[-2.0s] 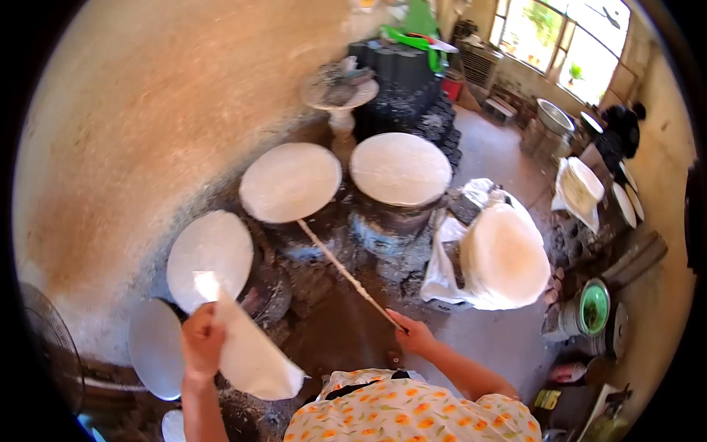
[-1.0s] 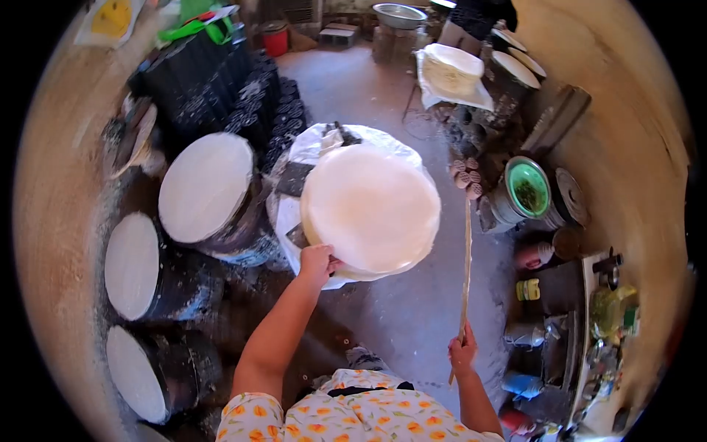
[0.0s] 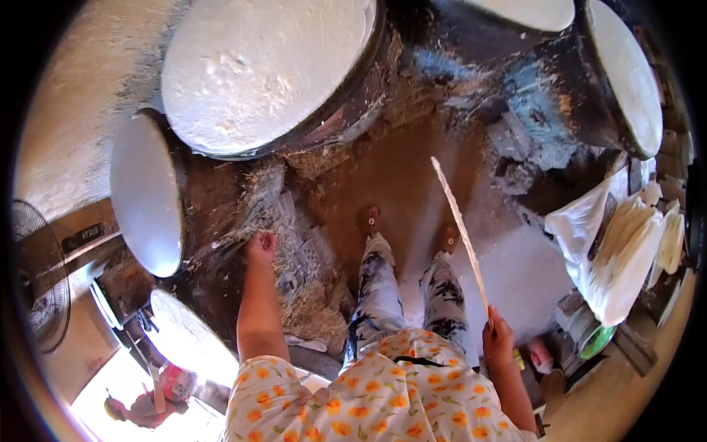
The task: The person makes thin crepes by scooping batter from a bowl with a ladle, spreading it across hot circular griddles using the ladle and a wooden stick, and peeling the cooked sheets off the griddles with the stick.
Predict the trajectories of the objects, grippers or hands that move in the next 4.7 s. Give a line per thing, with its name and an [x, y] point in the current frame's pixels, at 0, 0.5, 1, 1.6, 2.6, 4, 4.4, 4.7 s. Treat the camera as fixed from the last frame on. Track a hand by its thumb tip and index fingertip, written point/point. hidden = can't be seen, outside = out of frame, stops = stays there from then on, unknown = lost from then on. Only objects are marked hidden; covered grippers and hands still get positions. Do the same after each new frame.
long wooden stick: [466, 241] [452, 243] [454, 248] [452, 246] [478, 210] [188, 336] [206, 347] [223, 366]
ladle with wooden handle: hidden hidden hidden hidden hidden [312, 375] [338, 378] [309, 392]
left hand: [258, 230]/[260, 232] [260, 214]/[264, 211] [261, 215]/[262, 210] [261, 217]/[263, 213] [319, 241]/[316, 241] [297, 371]/[299, 357] [337, 378]/[338, 380] [308, 392]/[309, 392]
right hand: [491, 325]/[491, 309] [476, 318]/[475, 298] [474, 320]/[474, 301] [471, 317]/[471, 297] [512, 311]/[515, 291] [350, 366]/[297, 362] [327, 378]/[287, 377] [317, 396]/[286, 392]

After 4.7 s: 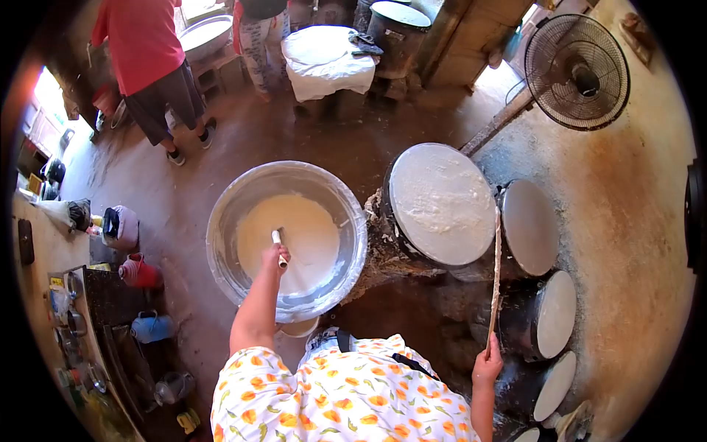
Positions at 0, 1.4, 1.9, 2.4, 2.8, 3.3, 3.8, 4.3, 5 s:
long wooden stick: [496, 283] [466, 256] [434, 255] [491, 226] [556, 252] [550, 271] [553, 244] [548, 244] [545, 230]
ladle with wooden handle: [279, 246] [250, 315] [271, 284] [480, 204] [568, 228] [557, 216] [563, 204] [562, 191] [541, 189]
left hand: [278, 244]/[279, 246] [256, 350]/[260, 352] [269, 314]/[272, 317] [461, 246]/[460, 254] [558, 249]/[559, 250] [543, 222]/[549, 212] [552, 221]/[553, 213] [549, 205]/[551, 209] [532, 206]/[532, 212]
right hand: [487, 351]/[493, 334] [478, 318]/[479, 301] [460, 319]/[459, 301] [498, 303]/[505, 285] [542, 305]/[555, 286] [532, 323]/[544, 307] [542, 281]/[546, 268] [535, 278]/[541, 266] [540, 268]/[544, 254]

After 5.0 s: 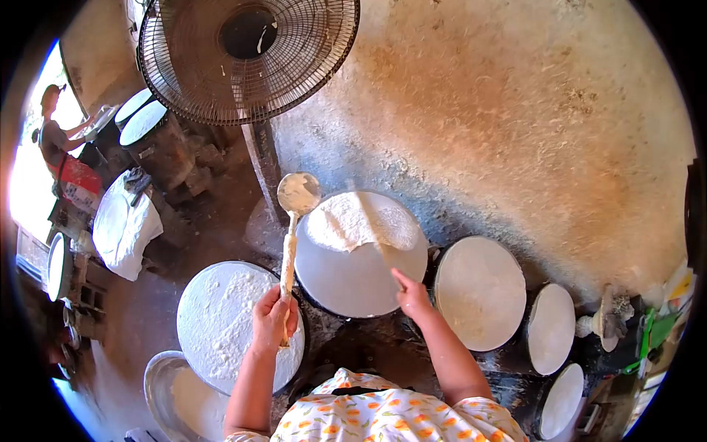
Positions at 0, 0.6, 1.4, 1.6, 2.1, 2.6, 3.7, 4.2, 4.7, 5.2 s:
long wooden stick: [378, 243] [349, 259] [361, 262] [381, 288] [399, 274] [364, 313] [404, 313] [410, 296] [417, 256] [401, 269]
ladle with wooden handle: [289, 254] [283, 256] [297, 280] [291, 295] [308, 317] [296, 335] [274, 355] [305, 335] stops
left hand: [287, 297]/[294, 300] [285, 299]/[291, 307] [305, 324]/[312, 328] [304, 338]/[310, 339] [322, 362]/[328, 364] [299, 380]/[305, 379] [272, 394]/[277, 399] [298, 378]/[304, 385] [299, 381]/[306, 383] [297, 383]/[303, 389]
right hand: [403, 294]/[397, 273] [408, 296]/[392, 279] [416, 285]/[399, 272] [443, 296]/[424, 287] [445, 303]/[433, 291] [414, 358]/[404, 345] [407, 368]/[406, 350] [418, 352]/[416, 336] [421, 305]/[420, 289] [419, 322]/[417, 298]

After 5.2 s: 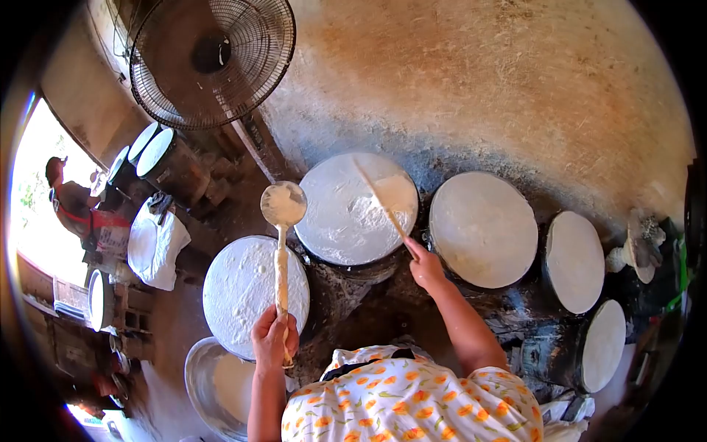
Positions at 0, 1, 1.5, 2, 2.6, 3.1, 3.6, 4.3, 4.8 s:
long wooden stick: [388, 211] [410, 206] [406, 240] [338, 228] [358, 278] [259, 277] [271, 337] [514, 286] [576, 330]
ladle with wooden handle: [282, 267] [303, 262] [308, 250] [282, 279] [163, 337] [224, 408] [272, 401] hidden hidden
left hand: [282, 316]/[289, 322] [299, 297]/[304, 305] [310, 281]/[313, 283] [277, 323]/[290, 314] [179, 384]/[181, 364] [230, 415]/[231, 414] [270, 400]/[273, 399] [402, 313]/[403, 312] [537, 250]/[537, 247]
right hand: [417, 261]/[410, 238] [424, 254]/[418, 231] [423, 292]/[417, 269] [404, 296]/[392, 272] [413, 325]/[397, 308] [311, 296]/[294, 286] [339, 353]/[311, 344] [508, 357]/[522, 332] [545, 382]/[562, 367]

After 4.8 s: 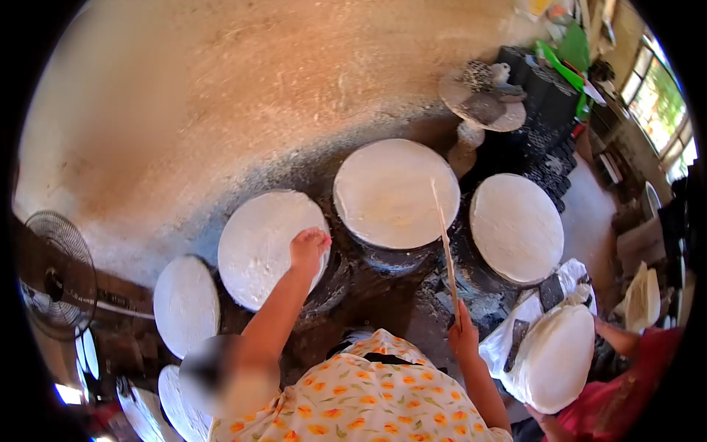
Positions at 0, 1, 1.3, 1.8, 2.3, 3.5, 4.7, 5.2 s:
long wooden stick: [449, 256] [476, 275] [472, 278] [469, 272] [505, 282] [528, 351] [543, 366] [535, 414]
thin round crepe: [516, 228] [516, 228] [516, 228] [516, 228] [516, 228] [535, 235] [598, 231] [628, 342]
left hand: [319, 234]/[319, 229] [339, 194]/[330, 193] [338, 191]/[333, 193] [336, 186]/[331, 187] [376, 188]/[378, 178] [507, 273]/[515, 268] [582, 240]/[582, 239] [625, 303]/[628, 299]
right hand: [456, 328]/[462, 302] [464, 353]/[476, 328] [461, 353]/[474, 329] [461, 348]/[471, 325] [481, 349]/[497, 329] [515, 405]/[523, 383] [509, 411]/[527, 395] [499, 436]/[516, 430]

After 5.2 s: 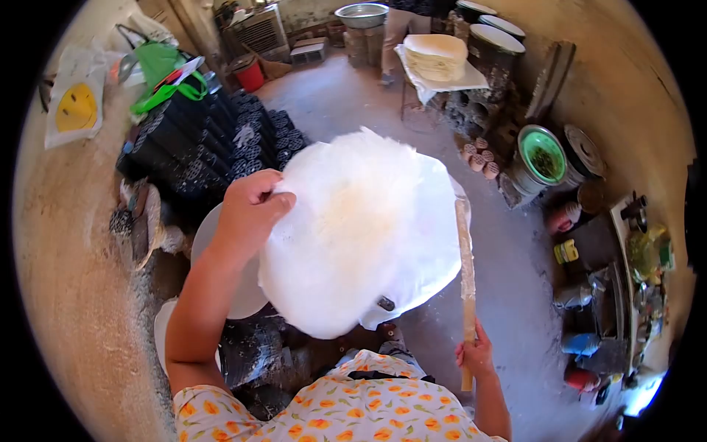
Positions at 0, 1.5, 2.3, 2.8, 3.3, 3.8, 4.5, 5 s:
long wooden stick: [467, 287] [212, 324] [211, 409] outside outside outside outside outside
thin round crepe: [340, 230] [363, 282] hidden hidden hidden hidden hidden hidden
left hand: [289, 205]/[288, 194] outside outside outside outside outside unknown
right hand: [465, 345]/[474, 317] [268, 321]/[245, 322] [229, 408]/[223, 400] outside outside outside outside outside

